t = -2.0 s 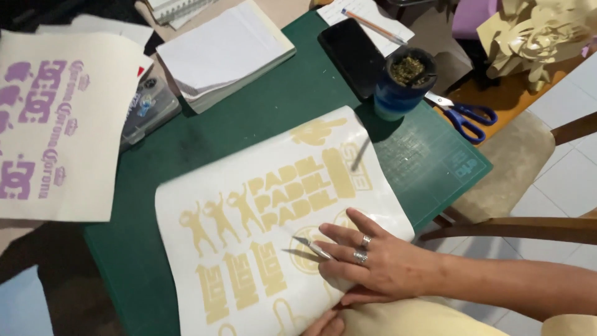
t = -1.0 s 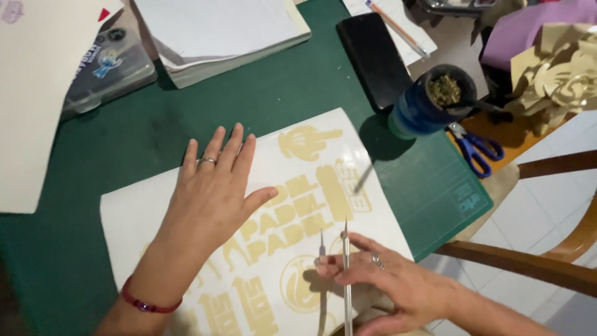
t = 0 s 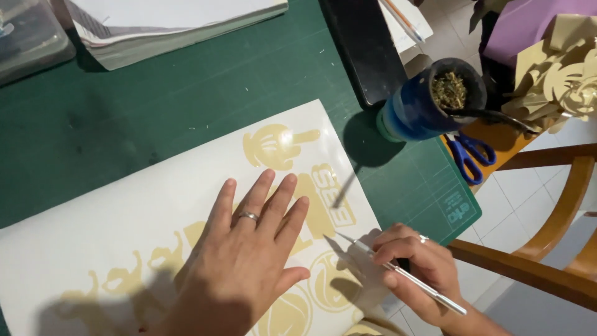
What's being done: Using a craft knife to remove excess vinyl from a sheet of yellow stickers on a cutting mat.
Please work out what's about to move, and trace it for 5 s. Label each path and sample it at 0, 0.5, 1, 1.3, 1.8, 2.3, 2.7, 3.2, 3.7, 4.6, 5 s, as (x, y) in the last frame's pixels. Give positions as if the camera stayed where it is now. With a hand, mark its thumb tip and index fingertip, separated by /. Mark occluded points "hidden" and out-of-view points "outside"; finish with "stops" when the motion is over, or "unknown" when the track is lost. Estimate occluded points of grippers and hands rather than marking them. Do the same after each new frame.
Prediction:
silver craft knife: (403, 274) (405, 267) (401, 265) (401, 265) (395, 263) (397, 263) (397, 262) (395, 263) (390, 261) (387, 246) (386, 247)
small peeled yellow vinyl scraps: hidden hidden hidden hidden hidden hidden hidden (322, 223) (322, 211) (307, 191) (313, 192)
left hand: (306, 277)/(305, 199) (302, 277)/(311, 209) (306, 269)/(319, 227) (305, 269)/(319, 228) (307, 244)/(313, 233) (325, 224)/(314, 226) (326, 220)/(315, 225) (319, 209)/(307, 223) (314, 198)/(306, 211) (293, 182)/(311, 195) (298, 177)/(296, 203)
right hand: (386, 270)/(377, 266) (383, 246)/(377, 259) (377, 243)/(372, 256) (375, 247)/(371, 257) (371, 248)/(366, 254) (374, 248)/(368, 254) (375, 246)/(369, 252) (375, 252)/(367, 255) (376, 253)/(362, 253) (373, 236)/(359, 236) (370, 237)/(358, 238)

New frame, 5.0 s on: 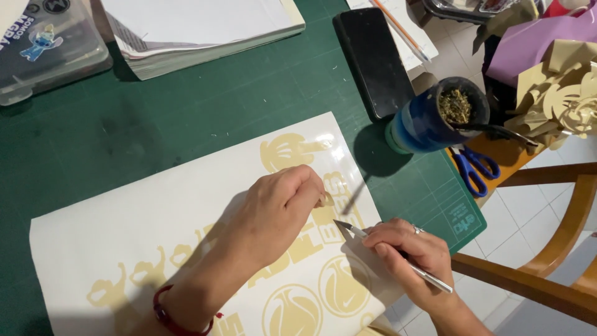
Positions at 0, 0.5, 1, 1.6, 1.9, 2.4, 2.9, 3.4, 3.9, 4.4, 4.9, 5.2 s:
silver craft knife: (395, 256) (392, 255) (391, 254) (400, 251) (402, 251) (409, 255) (410, 254) (413, 255) (396, 262) (395, 260) (392, 260) (391, 257)
small peeled yellow vinyl scraps: (325, 199) (327, 205) (332, 219) (329, 209) hidden hidden hidden hidden hidden (331, 223) (324, 207) (318, 200)
left hand: (310, 184)/(308, 209) (318, 202)/(331, 200) (341, 229)/(324, 220) (321, 212)/(323, 208) (312, 210)/(332, 187) (314, 212)/(338, 200) (310, 214)/(333, 188) (315, 221)/(351, 199) (307, 230)/(317, 227) (329, 224)/(320, 218) (314, 205)/(310, 220) (312, 198)/(309, 209)
right hand: (379, 245)/(367, 246) (378, 247)/(365, 245) (378, 247)/(364, 243) (387, 242)/(373, 239) (391, 240)/(375, 240) (400, 241)/(381, 244) (404, 239)/(386, 241) (405, 240)/(390, 244) (383, 250)/(370, 252) (380, 252)/(366, 249) stops

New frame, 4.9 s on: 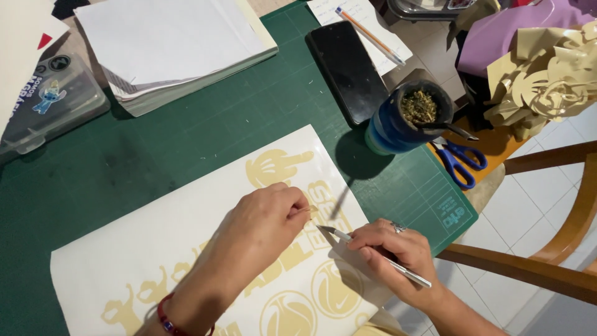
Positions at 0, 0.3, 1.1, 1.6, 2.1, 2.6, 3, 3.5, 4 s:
silver craft knife: (376, 256) (374, 253) (367, 236) (366, 236) (363, 235) (366, 234) (365, 237) stops
small peeled yellow vinyl scraps: (309, 211) (302, 205) (292, 199) (292, 188) (302, 205) (310, 205) (301, 195) (292, 193) (287, 199)
left hand: (299, 210)/(297, 225) (295, 204)/(295, 215) (282, 199)/(303, 206) (302, 189)/(274, 210) (295, 201)/(300, 210) (302, 200)/(293, 214) (295, 194)/(291, 207) (285, 192)/(281, 204) (276, 197)/(276, 208)
right hand: (362, 249)/(351, 248) (363, 252)/(351, 245) (354, 225)/(343, 228) (350, 227)/(340, 230) (349, 228)/(339, 227) (352, 226)/(340, 226) (351, 227)/(338, 228) stops

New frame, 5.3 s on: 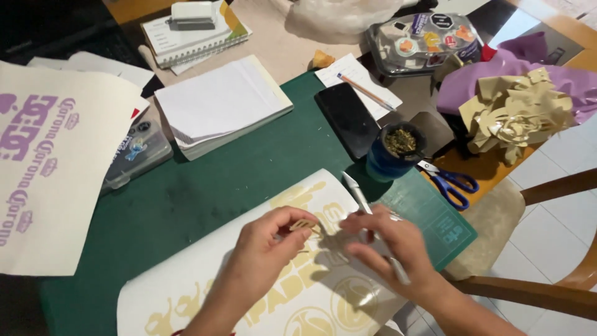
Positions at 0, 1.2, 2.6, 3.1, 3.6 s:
silver craft knife: (375, 227) (360, 245) outside (534, 82) outside
small peeled yellow vinyl scraps: (302, 227) (320, 237) (596, 80) (526, 82) hidden
left hand: (307, 231)/(315, 225) (322, 252)/(329, 212) unknown
right hand: (350, 248)/(349, 230) (338, 247)/(341, 240) (596, 82)/outside (538, 91)/(536, 78) outside

